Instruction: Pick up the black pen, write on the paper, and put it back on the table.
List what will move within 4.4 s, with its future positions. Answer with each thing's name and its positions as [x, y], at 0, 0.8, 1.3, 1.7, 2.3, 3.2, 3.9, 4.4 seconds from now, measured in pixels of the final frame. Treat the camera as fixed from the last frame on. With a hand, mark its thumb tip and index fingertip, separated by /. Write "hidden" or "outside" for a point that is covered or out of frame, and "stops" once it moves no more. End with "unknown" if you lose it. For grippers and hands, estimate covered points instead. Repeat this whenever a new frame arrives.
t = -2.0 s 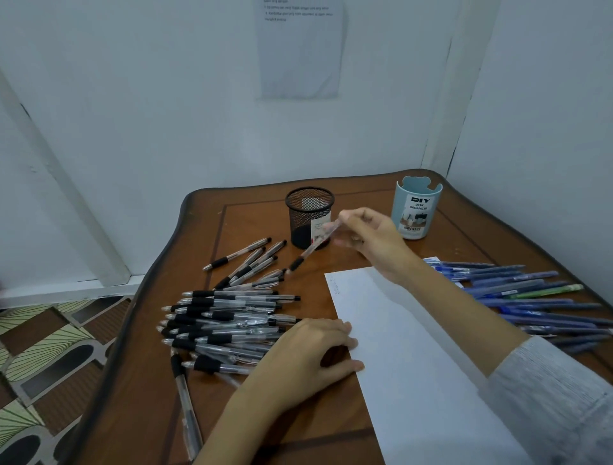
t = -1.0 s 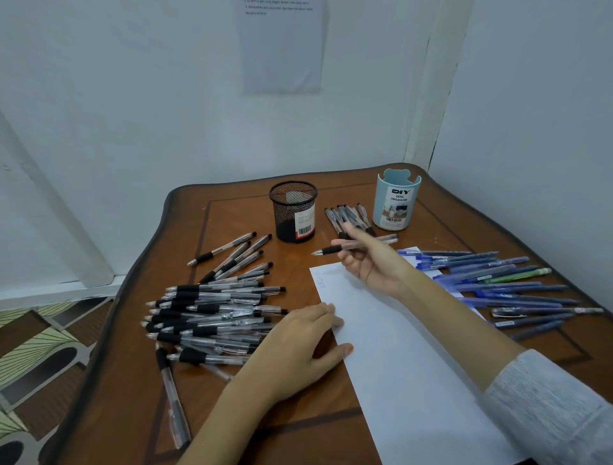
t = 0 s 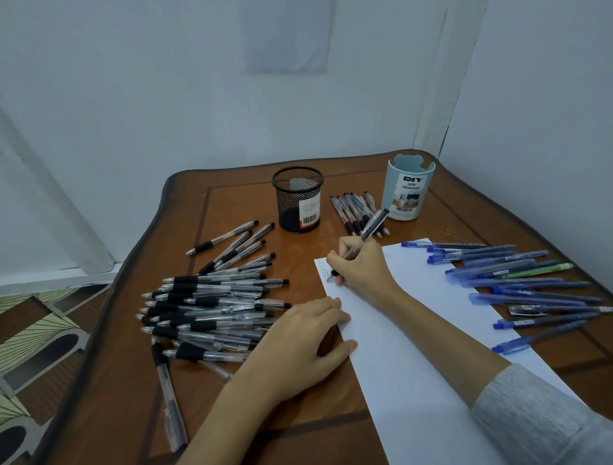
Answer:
black pen with clear barrel: [360, 244] [360, 244] [366, 243] [364, 243] [357, 250] [369, 216] [364, 212] [364, 212]
right hand: [329, 252]/[341, 263] [333, 256]/[345, 265] [335, 254]/[345, 264] [337, 255]/[349, 263] [349, 224]/[333, 225] [364, 213]/[362, 206] [319, 222]/[316, 218] [272, 254]/[266, 250]

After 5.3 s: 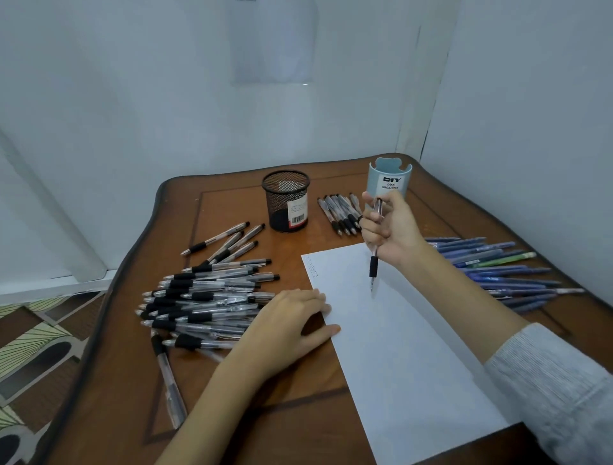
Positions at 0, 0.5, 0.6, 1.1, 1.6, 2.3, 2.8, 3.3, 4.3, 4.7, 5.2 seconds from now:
black pen with clear barrel: [375, 244] [351, 241] [352, 240] [346, 238] [345, 244] [345, 245] [347, 244] [347, 244] [337, 247] [347, 208] [354, 210]
left hand: [345, 326]/[342, 297] [347, 329]/[343, 301] [348, 328]/[344, 301] [347, 326]/[346, 298] [348, 325]/[347, 296] [348, 326]/[345, 298] [347, 325]/[346, 298] [347, 325]/[345, 299] [347, 325]/[346, 298] [347, 321]/[347, 296] [342, 314]/[344, 289]
right hand: [374, 197]/[362, 199] [351, 216]/[329, 240] [328, 230]/[333, 245] [313, 234]/[329, 255] [321, 251]/[331, 261] [322, 253]/[331, 261] [322, 254]/[331, 262] [325, 253]/[334, 261] [336, 226]/[322, 232] [345, 220]/[336, 214] [347, 209]/[350, 206]

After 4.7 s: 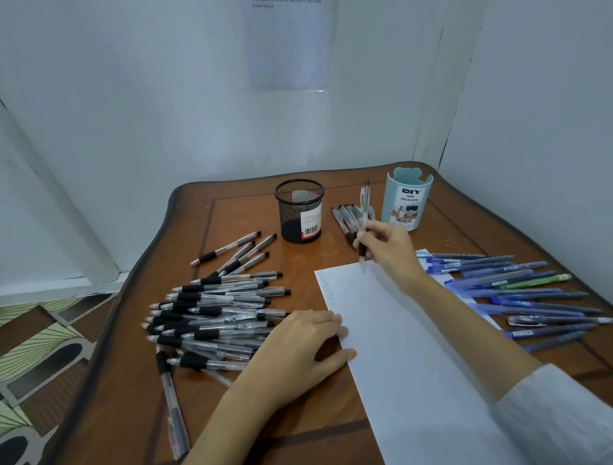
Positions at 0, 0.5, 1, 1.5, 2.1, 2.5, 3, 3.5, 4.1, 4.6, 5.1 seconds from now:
black pen with clear barrel: [248, 277] [248, 277] [248, 277] [265, 259] [391, 260] [394, 268] [371, 252] [362, 256] stops
right hand: [360, 234]/[352, 227] [363, 221]/[365, 218] [289, 265]/[284, 259] [301, 245]/[296, 245] [390, 207]/[378, 205] [381, 227]/[367, 227] [340, 236]/[348, 260] [334, 259]/[346, 273] [336, 266]/[342, 277] [338, 265]/[346, 275] [339, 264]/[347, 275]

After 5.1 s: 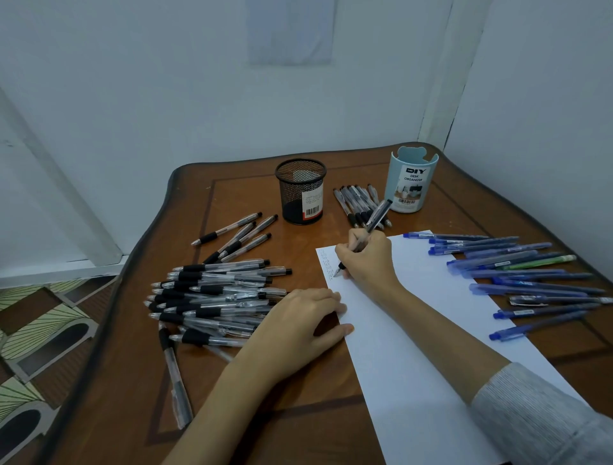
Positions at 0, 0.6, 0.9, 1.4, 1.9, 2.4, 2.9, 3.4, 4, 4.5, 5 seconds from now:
black pen with clear barrel: [364, 238] [366, 236] [370, 234] [356, 248] [353, 242] [378, 199] [377, 204] [369, 203] hidden hidden hidden
black pen with clear barrel: [258, 272] [258, 272] [258, 272] [258, 272] [258, 272] [258, 272] [258, 272] [258, 272] [313, 236] [399, 242] [377, 234]
left hand: [359, 323]/[358, 296] [358, 324]/[358, 297] [358, 324]/[357, 298] [358, 324]/[357, 296] [358, 323]/[358, 297] [356, 324]/[358, 299] [356, 321]/[359, 294] [359, 322]/[354, 310] [360, 331]/[355, 310] [366, 335]/[353, 318] [366, 336]/[355, 321]
right hand: [341, 245]/[349, 255] [343, 244]/[350, 255] [346, 241]/[354, 252] [353, 221]/[334, 224] [351, 229]/[331, 228] [378, 200]/[386, 192] [375, 194]/[375, 190] [291, 261]/[286, 254] [335, 199]/[329, 206] [399, 193]/[384, 191] [371, 206]/[348, 232]

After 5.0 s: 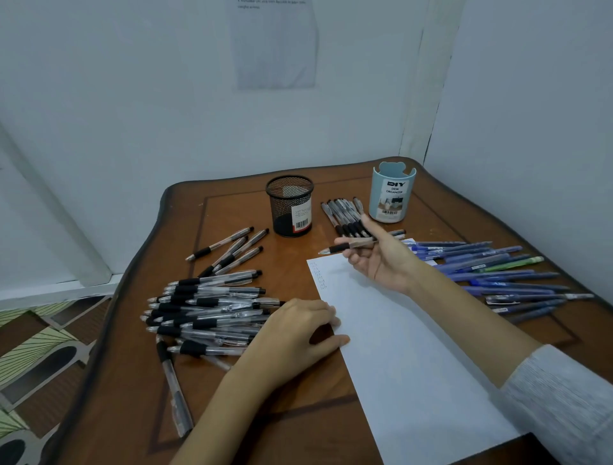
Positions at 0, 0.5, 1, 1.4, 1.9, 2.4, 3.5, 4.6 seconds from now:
black pen with clear barrel: [362, 243] [355, 246] [350, 250] [349, 252] [351, 251] [355, 250] [349, 260] [345, 212]
left hand: [355, 337]/[345, 326] [357, 336]/[346, 325] [355, 335]/[345, 325] [354, 334]/[344, 324] [354, 335]/[345, 325] [357, 337]/[347, 322] [353, 335]/[350, 315] [356, 333]/[351, 311]
right hand: [356, 217]/[335, 242] [313, 249]/[338, 265] [328, 267]/[337, 270] [326, 268]/[339, 272] [329, 266]/[337, 271] [329, 264]/[339, 269] [341, 234]/[324, 238] [341, 215]/[348, 206]

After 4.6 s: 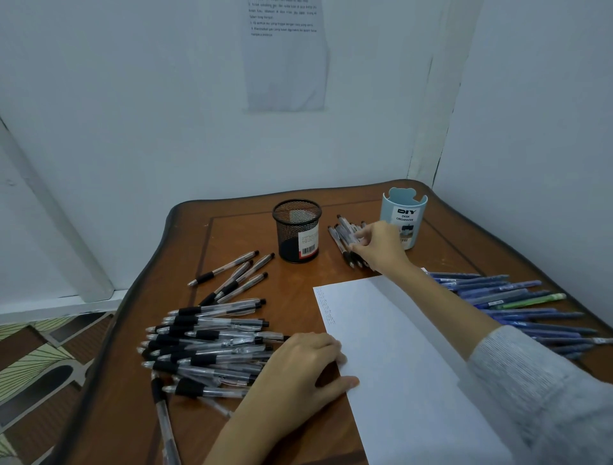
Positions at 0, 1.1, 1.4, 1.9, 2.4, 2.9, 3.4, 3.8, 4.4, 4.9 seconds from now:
black pen with clear barrel: [242, 288] [242, 288] [252, 291] [332, 264] [396, 287] [377, 283] [365, 289] stops
left hand: [366, 380]/[359, 350] [364, 381]/[356, 357] [363, 380]/[357, 358] [362, 383]/[353, 363] [364, 387]/[355, 353] [366, 390]/[357, 360] [365, 384]/[359, 351] [367, 385]/[361, 352] [367, 385]/[361, 352] [367, 387]/[356, 356]
right hand: [349, 241]/[356, 233] [264, 279]/[255, 267] [276, 284]/[276, 281] [355, 216]/[343, 226] [390, 230]/[367, 236] [345, 264]/[340, 284] [328, 291]/[345, 306] [333, 299]/[346, 308] stops

